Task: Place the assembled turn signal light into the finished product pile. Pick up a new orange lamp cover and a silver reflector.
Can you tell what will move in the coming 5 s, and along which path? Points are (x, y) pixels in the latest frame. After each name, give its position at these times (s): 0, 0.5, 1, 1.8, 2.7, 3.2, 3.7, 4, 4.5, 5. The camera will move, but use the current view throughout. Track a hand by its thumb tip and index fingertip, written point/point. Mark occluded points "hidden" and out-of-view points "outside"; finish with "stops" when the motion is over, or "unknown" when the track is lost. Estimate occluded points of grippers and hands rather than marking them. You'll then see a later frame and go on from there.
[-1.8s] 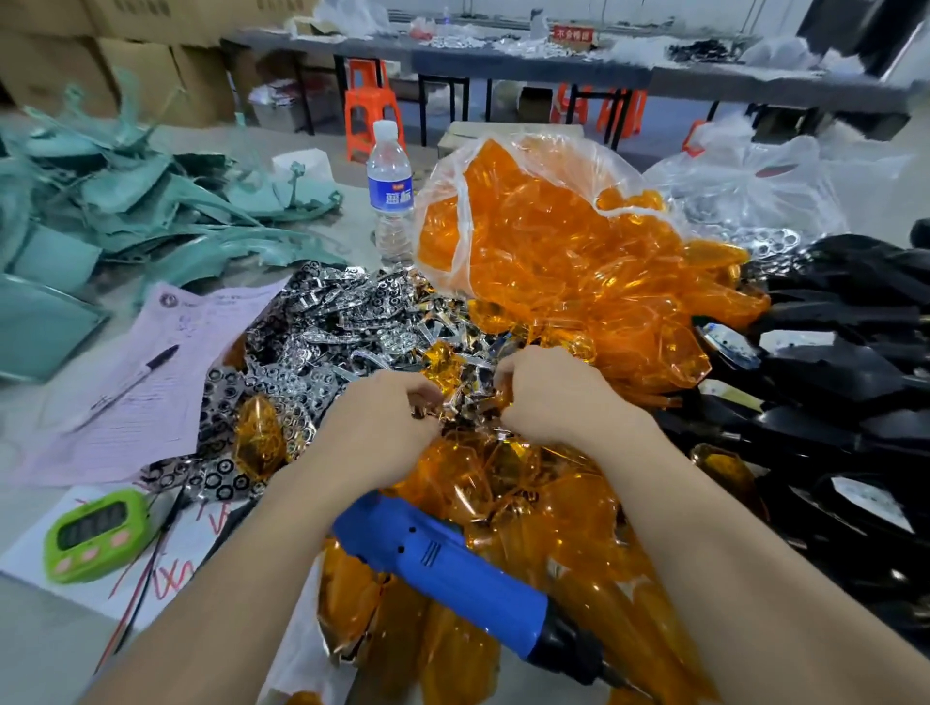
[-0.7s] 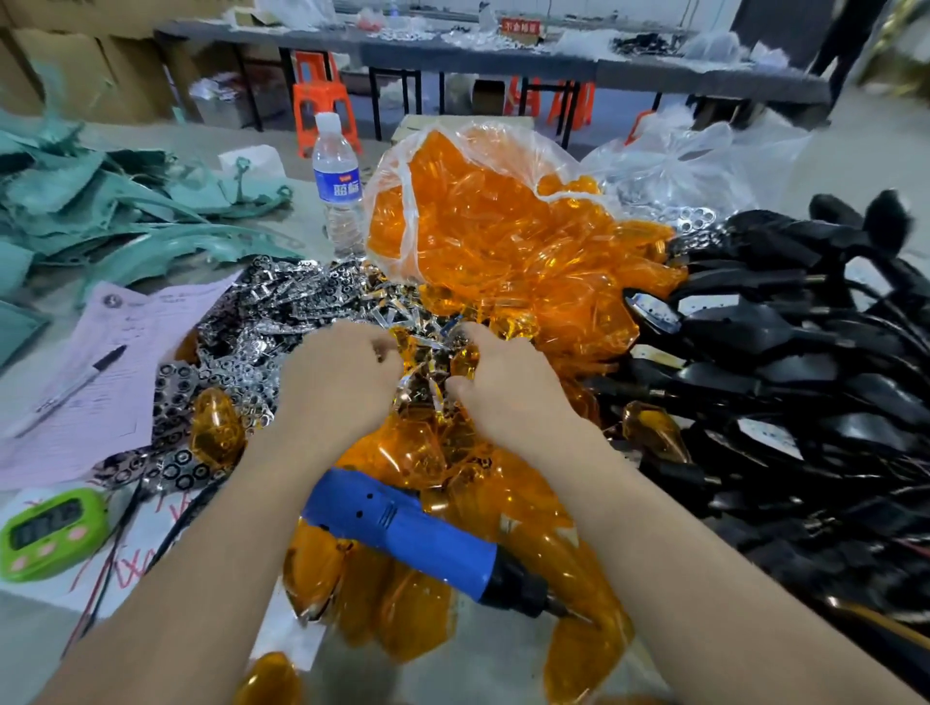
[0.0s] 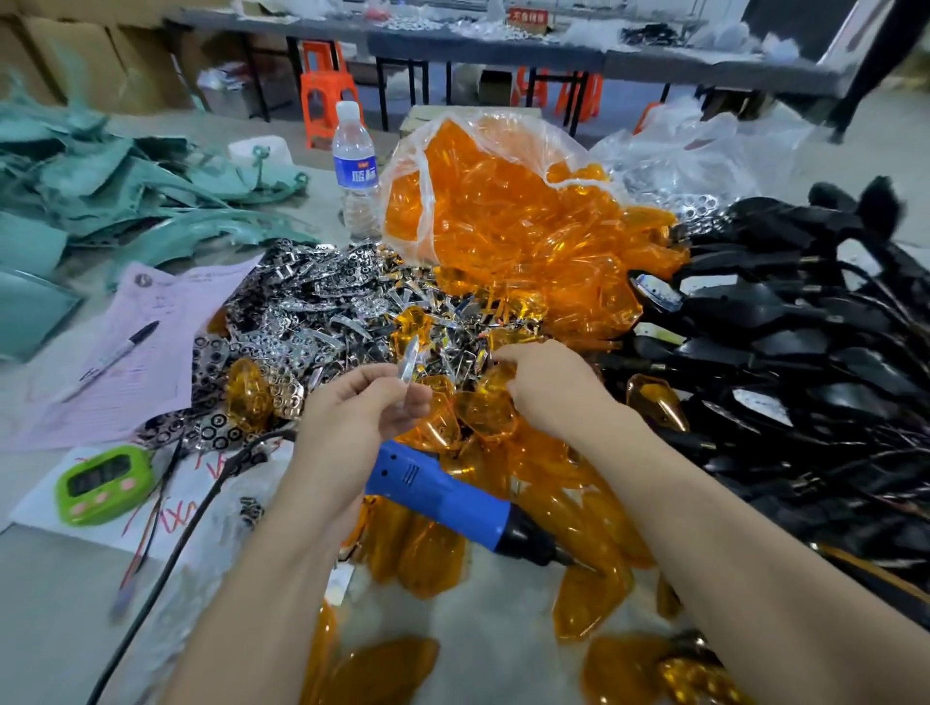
orange lamp cover: (491, 403) (515, 379) (529, 428) (510, 435) (487, 438) (500, 435) (501, 436) (497, 445) (504, 433) (501, 416)
thin chrome trim strip: (410, 359) (460, 376) (515, 430) (538, 430) (511, 433) (512, 462) (519, 453) (509, 449) (508, 444) (520, 444)
left hand: (398, 388)/(406, 382) (483, 409)/(470, 408) (539, 458)/(531, 458) (507, 428)/(516, 392) (491, 417)/(480, 400) (499, 431)/(505, 404) (507, 430)/(510, 404) (493, 434)/(498, 415) (524, 453)/(523, 440) (516, 431)/(519, 415)
right hand: (524, 377)/(494, 346) (527, 384)/(529, 339) (528, 471)/(527, 413) (540, 439)/(528, 417) (526, 440)/(522, 444) (515, 462)/(525, 414) (516, 470)/(526, 418) (510, 468)/(522, 429) (517, 459)/(530, 422) (518, 475)/(535, 427)

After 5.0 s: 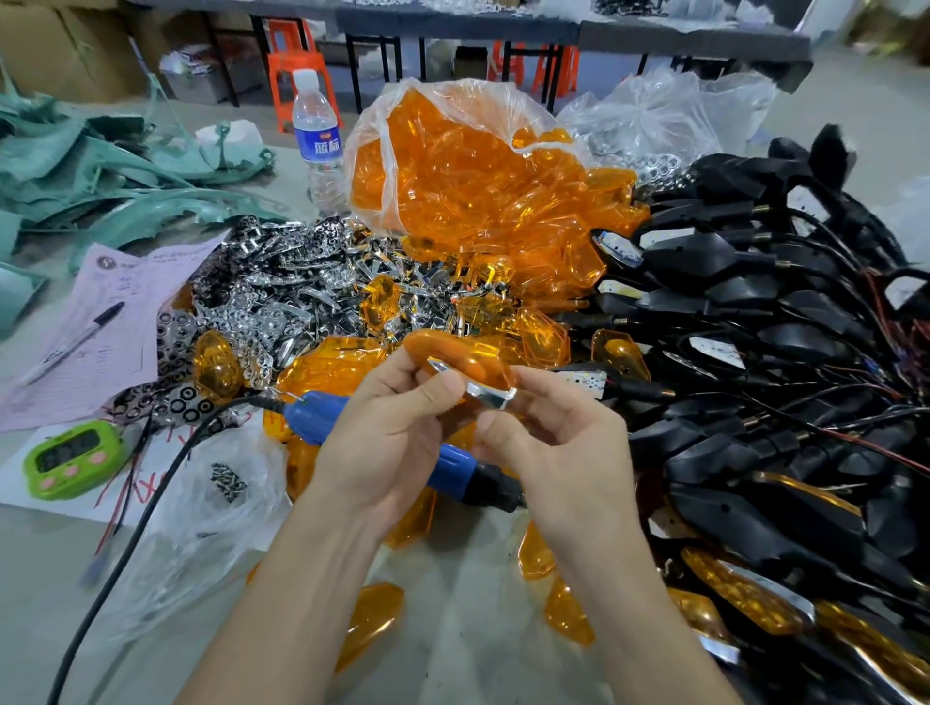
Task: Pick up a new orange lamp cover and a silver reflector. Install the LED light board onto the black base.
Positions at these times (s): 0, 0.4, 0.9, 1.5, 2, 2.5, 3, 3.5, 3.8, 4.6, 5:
orange lamp cover: (459, 363) (453, 377) (452, 381) (471, 573) stops
thin chrome trim strip: (474, 384) (465, 399) (467, 399) (470, 569) (470, 569) (470, 569) hidden hidden hidden hidden hidden
black lamp base with LED board and cable: (593, 384) hidden hidden hidden (586, 334) (412, 292) (264, 347) (254, 336) (334, 351) (270, 343) (378, 356)
small chrome piece: hidden hidden hidden hidden hidden hidden hidden (326, 228) (413, 280) hidden hidden
left hand: (469, 371)/(472, 358) (461, 409)/(465, 379) (470, 418)/(469, 373) (351, 367)/(362, 351) (398, 360)/(412, 342) (434, 282)/(463, 284) (272, 328)/(289, 323) (268, 324)/(288, 316) (344, 339)/(369, 329) (281, 333)/(305, 322) (393, 343)/(415, 344)
right hand: (474, 415)/(488, 368) (471, 412)/(477, 364) (475, 412)/(477, 383) (499, 413)/(494, 415) (575, 330)/(577, 331) (408, 326)/(397, 338) (362, 280)/(342, 276) (325, 238)/(309, 231) (421, 286)/(426, 260) (359, 249)/(338, 253) (465, 312)/(457, 298)

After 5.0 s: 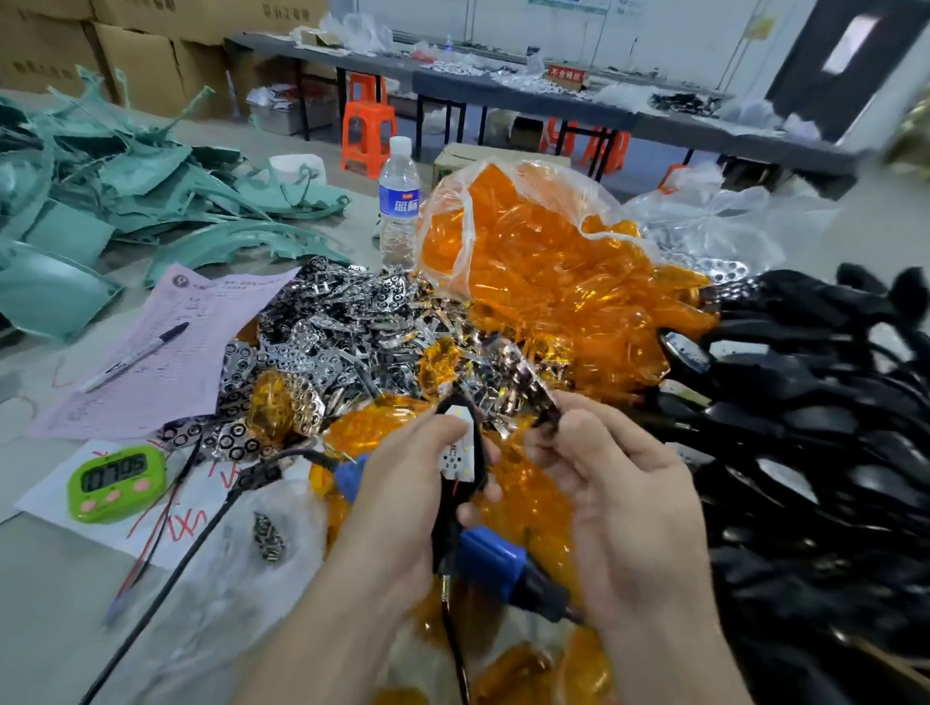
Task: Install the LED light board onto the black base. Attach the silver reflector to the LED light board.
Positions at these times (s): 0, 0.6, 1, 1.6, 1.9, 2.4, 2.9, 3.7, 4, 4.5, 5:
black lamp base with LED board and cable: (458, 448) (530, 473) (538, 474) (592, 482) (594, 482) (594, 478) (555, 466) (548, 506) (566, 504) (573, 499) (548, 457)
silver multi-hole reflector: (523, 378) (606, 474) (689, 485) (751, 477) (718, 421) (700, 419) (682, 452) (571, 479) (572, 477) (580, 473) (557, 433)
left hand: (463, 426)/(485, 431) (536, 446)/(568, 458) (528, 427)/(593, 443) (608, 501)/(631, 464) (613, 488)/(638, 459) (614, 500)/(660, 435) (552, 473)/(584, 458) (538, 453)/(595, 491) (562, 464)/(593, 506) (578, 477)/(626, 453) (559, 443)/(579, 407)
right hand: (555, 420)/(548, 402) (619, 494)/(629, 459) (690, 526)/(656, 482) (622, 455)/(658, 459) (631, 410)/(618, 439) (618, 401)/(611, 418) (643, 472)/(641, 484) (587, 469)/(595, 462) (580, 462)/(614, 434) (569, 466)/(593, 444) (513, 594)/(502, 612)

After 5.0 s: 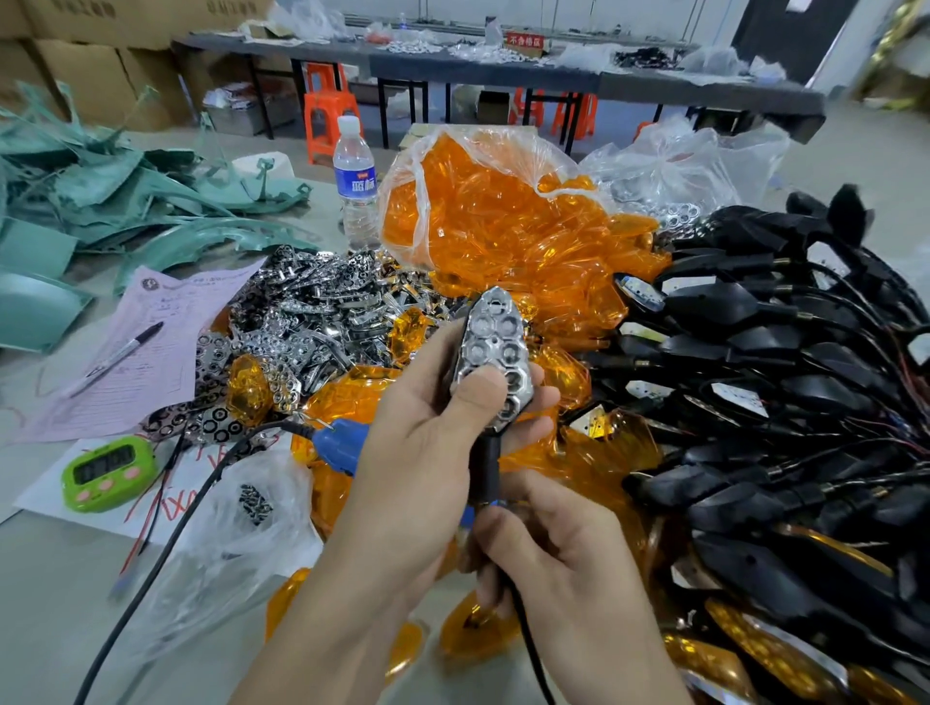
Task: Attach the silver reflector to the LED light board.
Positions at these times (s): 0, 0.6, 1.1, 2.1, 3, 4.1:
black lamp base with LED board and cable: (488, 381) (462, 361) (473, 364) (444, 339) (433, 326) (448, 339)
silver multi-hole reflector: (493, 358) (463, 341) (474, 343) (443, 320) (431, 307) (446, 320)
left hand: (493, 364)/(513, 334) (468, 358)/(479, 318) (485, 364)/(488, 322) (452, 336)/(464, 302) (446, 330)/(456, 296) (464, 348)/(463, 297)
right hand: (472, 507)/(458, 519) (471, 527)/(450, 514) (481, 529)/(470, 560) (485, 555)/(493, 580) (451, 524)/(450, 532) (466, 514)/(451, 541)

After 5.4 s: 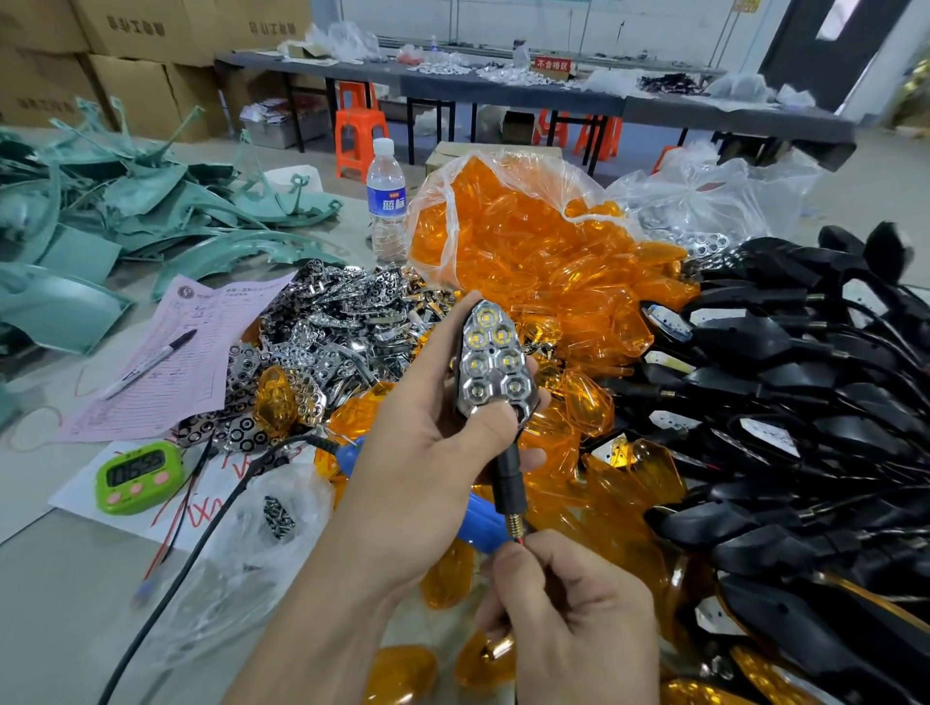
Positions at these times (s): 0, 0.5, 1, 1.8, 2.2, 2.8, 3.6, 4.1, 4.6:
black lamp base with LED board and cable: (494, 384) (503, 394) (514, 397) (499, 402) (501, 416) (505, 423) (497, 427) stops
silver multi-hole reflector: (494, 365) (506, 375) (514, 380) (499, 388) (503, 403) (507, 410) (494, 414) stops
left hand: (505, 413)/(490, 303) (516, 429)/(515, 298) (522, 431)/(514, 310) (505, 429)/(508, 334) (515, 439)/(509, 353) (504, 416)/(516, 364) (490, 445)/(509, 361) (490, 445)/(500, 366) (486, 438)/(492, 371)
right hand: (494, 560)/(478, 604) (512, 544)/(480, 562) (522, 547)/(499, 577) (517, 513)/(498, 558) (521, 527)/(502, 569) (521, 533)/(507, 576) (531, 528)/(513, 540) (481, 460)/(518, 388) (475, 445)/(504, 390)

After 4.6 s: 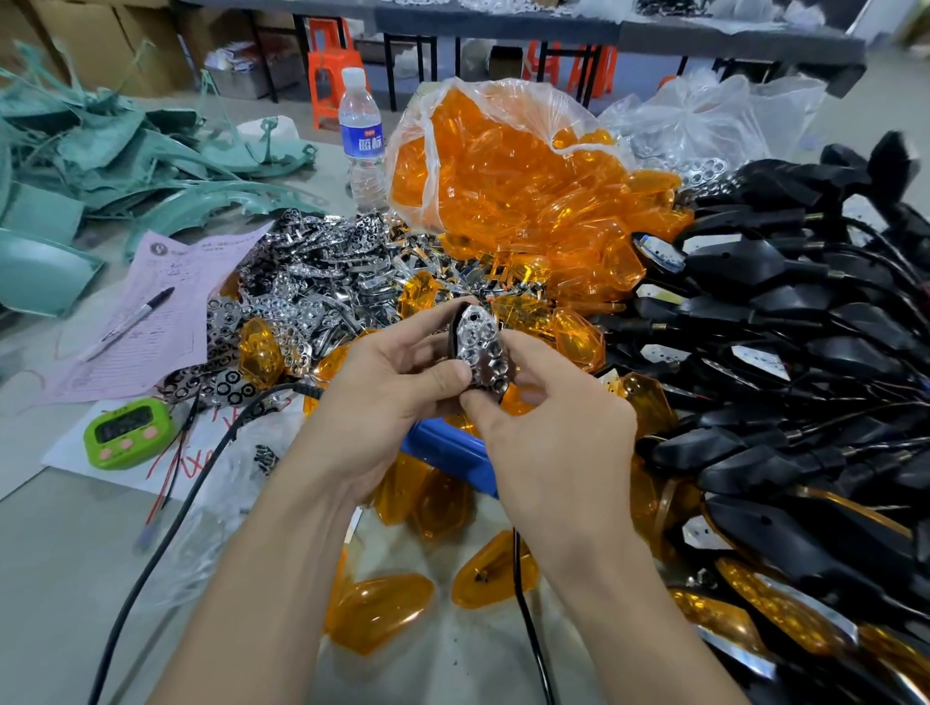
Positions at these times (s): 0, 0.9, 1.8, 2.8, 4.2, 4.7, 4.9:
black lamp base with LED board and cable: (475, 363) (496, 370) (496, 382) (508, 366) (481, 330) stops
silver multi-hole reflector: (481, 350) (509, 355) (502, 370) (510, 346) (480, 314) stops
left hand: (471, 372)/(475, 304) (486, 351)/(505, 318) (491, 341)/(512, 327) (514, 354)/(532, 318) (488, 340)/(492, 301) (485, 332)/(486, 290) (491, 334)/(490, 288)
right hand: (458, 378)/(486, 321) (524, 354)/(526, 349) (518, 364)/(515, 365) (530, 349)/(524, 324) (492, 444)/(495, 420) (489, 446)/(472, 440) (496, 442)/(475, 459)

